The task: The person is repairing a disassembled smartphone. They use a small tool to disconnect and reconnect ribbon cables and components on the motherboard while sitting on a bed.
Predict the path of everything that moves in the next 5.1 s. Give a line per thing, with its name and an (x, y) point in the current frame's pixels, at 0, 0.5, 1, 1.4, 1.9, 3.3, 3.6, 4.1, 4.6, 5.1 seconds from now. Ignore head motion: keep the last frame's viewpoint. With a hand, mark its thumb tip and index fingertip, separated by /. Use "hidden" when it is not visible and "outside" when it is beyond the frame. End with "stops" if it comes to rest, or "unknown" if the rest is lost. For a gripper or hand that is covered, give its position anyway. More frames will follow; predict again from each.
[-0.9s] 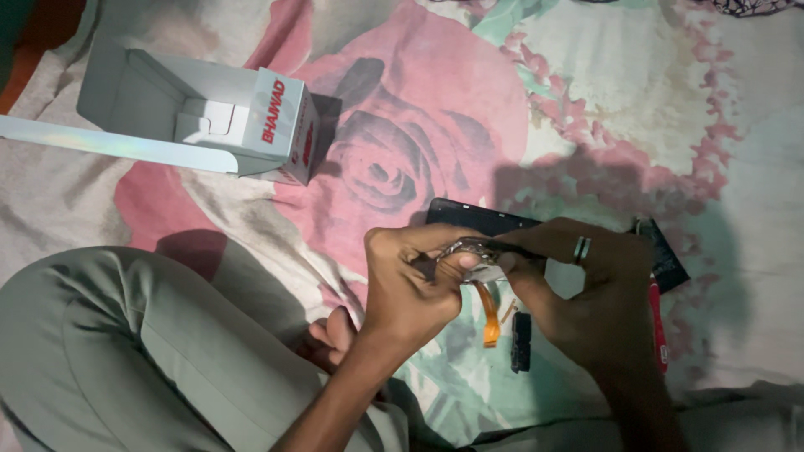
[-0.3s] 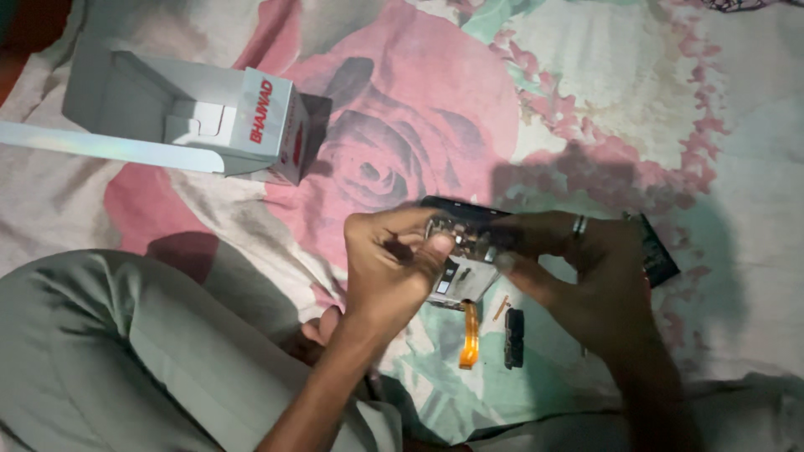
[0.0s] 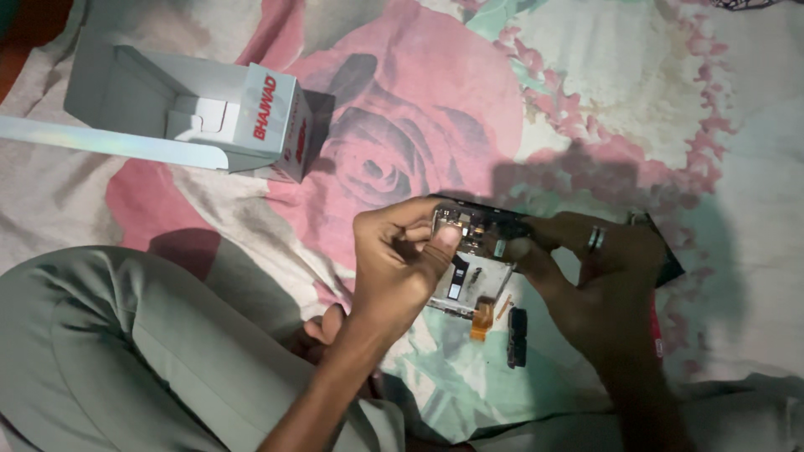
disassembled smartphone with exposed motherboard: (471, 260) (475, 262) (481, 266) (468, 269) (463, 282) (455, 267) (463, 264) (516, 288) (530, 288) (520, 288)
left hand: (459, 225)/(471, 220) (475, 237)/(473, 221) (477, 237)/(484, 227) (464, 218)/(462, 232) (465, 215)/(457, 239) (430, 192)/(455, 202) (435, 200)/(466, 212) (482, 222)/(519, 237) (504, 263)/(526, 227) (499, 258)/(518, 241)
right hand: (516, 248)/(523, 227) (522, 237)/(518, 222) (500, 234)/(509, 218) (481, 245)/(490, 224) (483, 243)/(492, 229) (493, 332)/(534, 324) (528, 305)/(550, 315) (514, 272)/(525, 235) (527, 258)/(540, 235) (511, 259)/(527, 238)

